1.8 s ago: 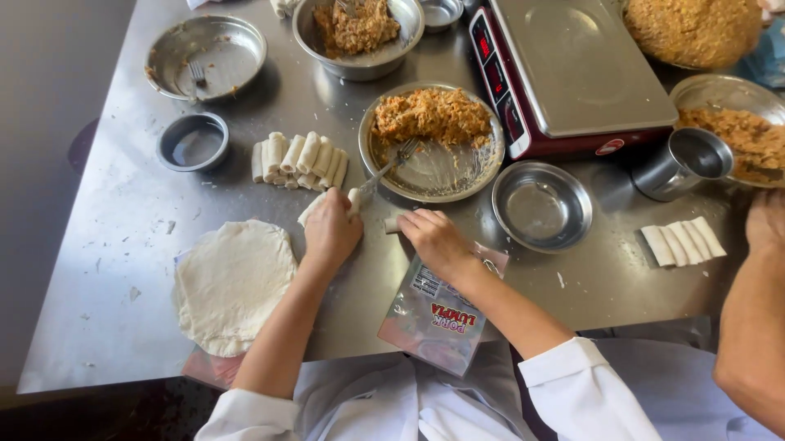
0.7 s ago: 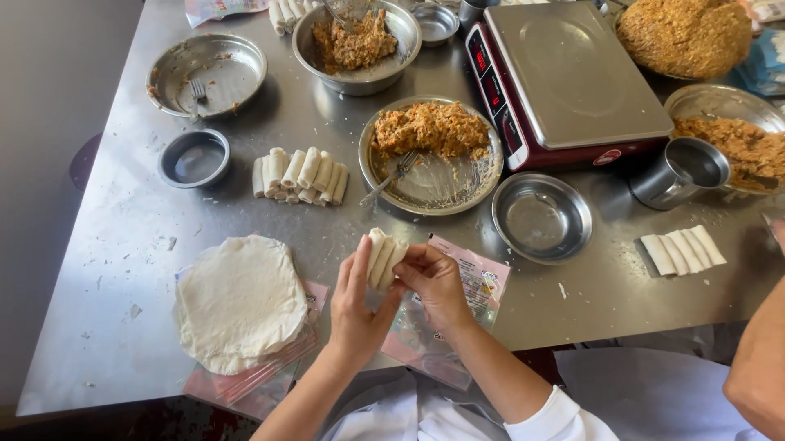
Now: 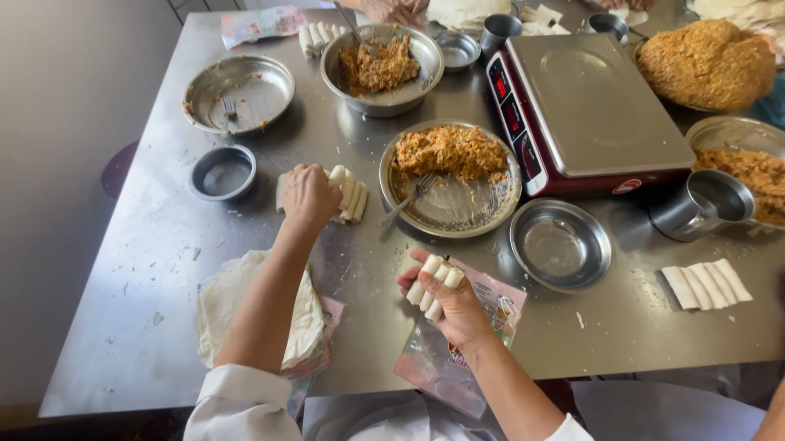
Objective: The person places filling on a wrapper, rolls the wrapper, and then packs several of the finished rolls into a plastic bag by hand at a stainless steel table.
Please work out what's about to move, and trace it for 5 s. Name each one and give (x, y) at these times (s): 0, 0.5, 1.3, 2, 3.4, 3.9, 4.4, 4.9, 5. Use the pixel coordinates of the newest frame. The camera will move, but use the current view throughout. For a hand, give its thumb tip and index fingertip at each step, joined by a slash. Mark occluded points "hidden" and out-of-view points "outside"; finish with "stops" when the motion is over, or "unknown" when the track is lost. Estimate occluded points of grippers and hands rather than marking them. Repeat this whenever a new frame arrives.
printed plastic lumpia bag: (464, 343) (464, 343) (464, 343) (464, 343) (464, 343) (464, 343) (451, 311) (446, 305) (446, 306)
bunch of white lumpia rolls: (435, 285) (440, 291) (434, 292) (438, 308) (410, 326) (413, 309) (364, 327) (365, 356) (383, 364)
left hand: (328, 189)/(324, 186) (309, 179)/(312, 163) (358, 261)/(341, 217) (397, 321)/(403, 290) (398, 342)/(400, 289) (411, 331)/(398, 277) (357, 347)/(340, 290) (370, 383)/(338, 342) (386, 394)/(358, 355)
right hand: (418, 274)/(415, 252) (425, 280)/(414, 259) (416, 282)/(409, 250) (418, 323)/(420, 284) (554, 270)/(557, 261) (474, 342)/(445, 308) (408, 314)/(419, 273) (429, 357)/(431, 345) (434, 352)/(435, 345)

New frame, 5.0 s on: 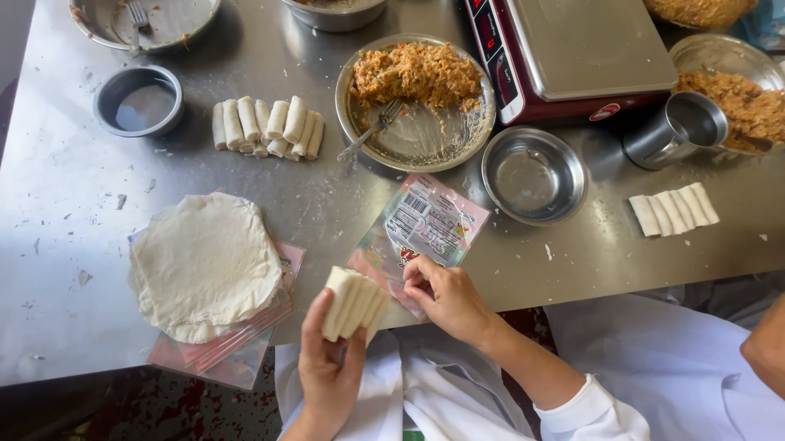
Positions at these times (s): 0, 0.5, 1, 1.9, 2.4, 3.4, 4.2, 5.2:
printed plastic lumpia bag: (420, 241) (419, 242) (417, 242) (423, 229) (426, 233) (411, 262) (394, 275) (411, 276)
bunch of white lumpia rolls: (355, 305) (280, 291) (274, 296) (336, 291) (384, 328) (353, 304) (352, 300) (379, 304)
left hand: (360, 334)/(327, 298) (296, 313)/(237, 281) (288, 317)/(229, 284) (338, 313)/(317, 264) (373, 349)/(372, 292) (361, 336)/(339, 294) (343, 319)/(331, 278) (367, 316)/(367, 277)
right hand: (409, 290)/(409, 282) (420, 321)/(406, 312) (389, 300)/(388, 274) (417, 273)/(417, 267) (394, 277)/(408, 281) (369, 326)/(341, 309) (438, 283)/(424, 242) (458, 297)/(443, 240)

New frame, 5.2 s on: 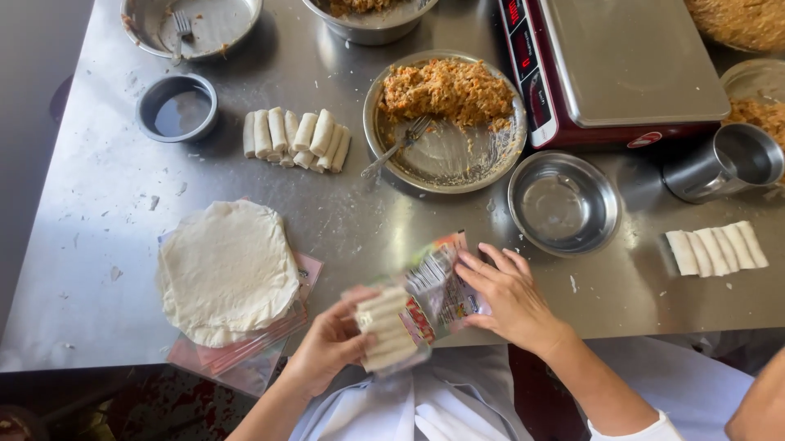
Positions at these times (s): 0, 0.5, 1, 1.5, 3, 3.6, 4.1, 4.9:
printed plastic lumpia bag: (423, 300) (423, 310) (436, 278) (443, 271) (445, 279) (434, 275) (428, 286) (455, 288)
bunch of white lumpia rolls: (388, 328) (404, 321) (422, 300) (417, 287) (451, 269) (442, 274) (447, 272) (468, 273)
left hand: (375, 340)/(378, 299) (396, 333)/(401, 288) (409, 340)/(393, 283) (380, 304)/(381, 308) (426, 333)/(443, 327) (376, 365)/(375, 350) (403, 309)/(415, 286) (455, 332)/(457, 323)
right hand: (469, 325)/(458, 266) (480, 331)/(465, 273) (439, 319)/(436, 265) (381, 312)/(388, 274) (431, 348)/(420, 340) (370, 372)/(362, 325) (443, 266)/(443, 221) (439, 297)/(415, 261)

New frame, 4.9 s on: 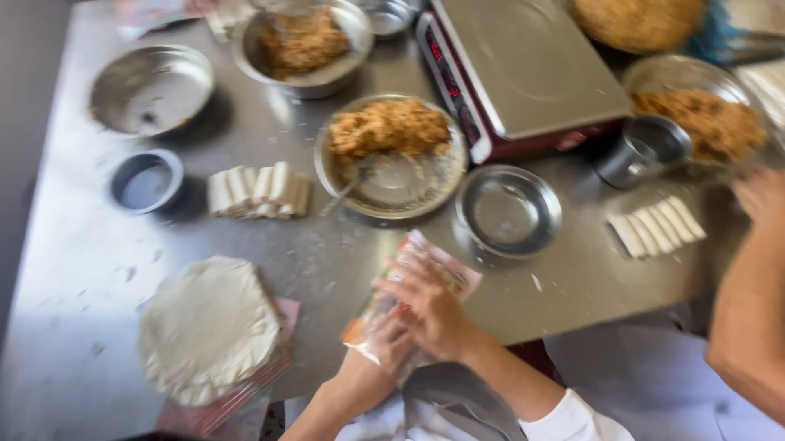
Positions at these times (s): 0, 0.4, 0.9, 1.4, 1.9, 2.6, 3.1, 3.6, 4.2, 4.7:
bunch of white lumpia rolls: (232, 190) (232, 190) (231, 195) (222, 221) (351, 276) (358, 280) (346, 274) (359, 291) (358, 307) (374, 309)
left hand: (423, 343)/(424, 334) (199, 225)/(219, 215) (237, 172)/(230, 172) (212, 204)/(203, 203) (325, 297)/(322, 288) (334, 304)/(317, 259) (331, 292)/(299, 245) (364, 315)/(312, 286) (355, 339)/(316, 288) (329, 334)/(332, 303)
right hand: (395, 310)/(374, 283) (382, 311)/(371, 279) (377, 305)/(371, 277) (331, 305)/(326, 271) (341, 299)/(339, 276) (377, 273)/(372, 270) (377, 263)/(359, 265) (364, 293)/(368, 293) (355, 347)/(334, 300) (362, 331)/(345, 284)

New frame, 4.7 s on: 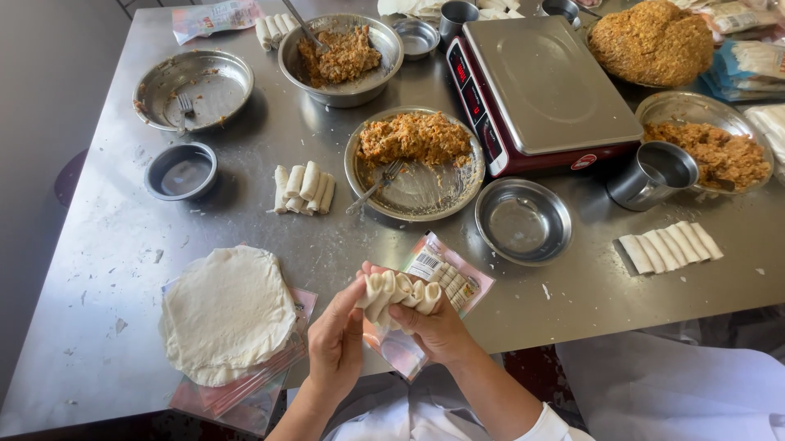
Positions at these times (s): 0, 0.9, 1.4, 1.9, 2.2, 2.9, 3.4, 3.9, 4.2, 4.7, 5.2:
printed plastic lumpia bag: (427, 301) (427, 301) (427, 301) (427, 301) (427, 301) (427, 301) (427, 301) (427, 301) (417, 300) (408, 308) (416, 304)
bunch of white lumpia rolls: (451, 285) (451, 285) (451, 285) (451, 285) (451, 285) (451, 285) (451, 285) (451, 285) (440, 291) (435, 290) (433, 290)
bunch of white lumpia rolls: (399, 294) (377, 287) (404, 281) (403, 270) (400, 272) (397, 290) (386, 301) (347, 370) (353, 386) (383, 355) (407, 326)
left hand: (357, 311)/(362, 282) (394, 323)/(345, 283) (316, 177)/(308, 171) (348, 242)/(342, 216) (363, 277)/(361, 257) (373, 297)/(362, 263) (401, 344)/(373, 257) (332, 403)/(334, 327) (340, 411)/(348, 354) (376, 378)/(356, 336) (408, 345)/(401, 314)
right hand: (388, 310)/(373, 269) (389, 295)/(366, 285) (413, 268)/(404, 258) (405, 264)/(400, 248) (406, 271)/(402, 253) (392, 302)/(389, 258) (398, 299)/(406, 237) (381, 354)/(387, 305) (399, 363)/(405, 369) (449, 287)/(437, 275) (450, 287)/(431, 273)

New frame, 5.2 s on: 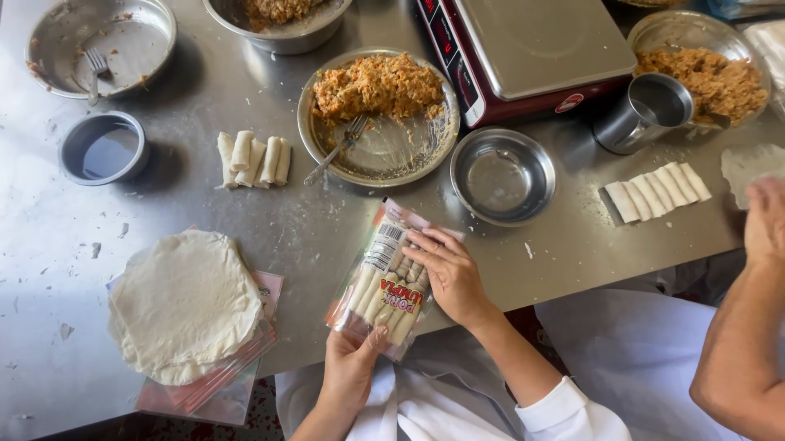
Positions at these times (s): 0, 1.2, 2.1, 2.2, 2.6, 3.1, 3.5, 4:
printed plastic lumpia bag: (390, 279) (398, 276) (520, 42) (518, 41) (518, 41) (522, 46) (429, 252) (370, 368)
bunch of white lumpia rolls: (410, 261) (405, 245) (525, 17) (523, 14) (524, 14) (520, 16) (428, 256) (388, 310)
bunch of white lumpia rolls: (383, 304) (397, 287) (511, 54) (511, 51) (512, 51) (511, 62) (432, 248) (361, 385)
left hand: (384, 326)/(376, 291) (315, 327)/(329, 317) (334, 318)/(345, 309) (333, 315)/(343, 309) (330, 312)/(342, 312) (334, 312)/(339, 307) (361, 363)/(369, 342) (295, 380)/(335, 321)
right hand: (426, 257)/(405, 245) (412, 256)/(398, 252) (496, 93)/outside (502, 87)/outside (504, 82)/outside (529, 47)/(524, 34) (439, 180)/(433, 206) outside/(323, 382)

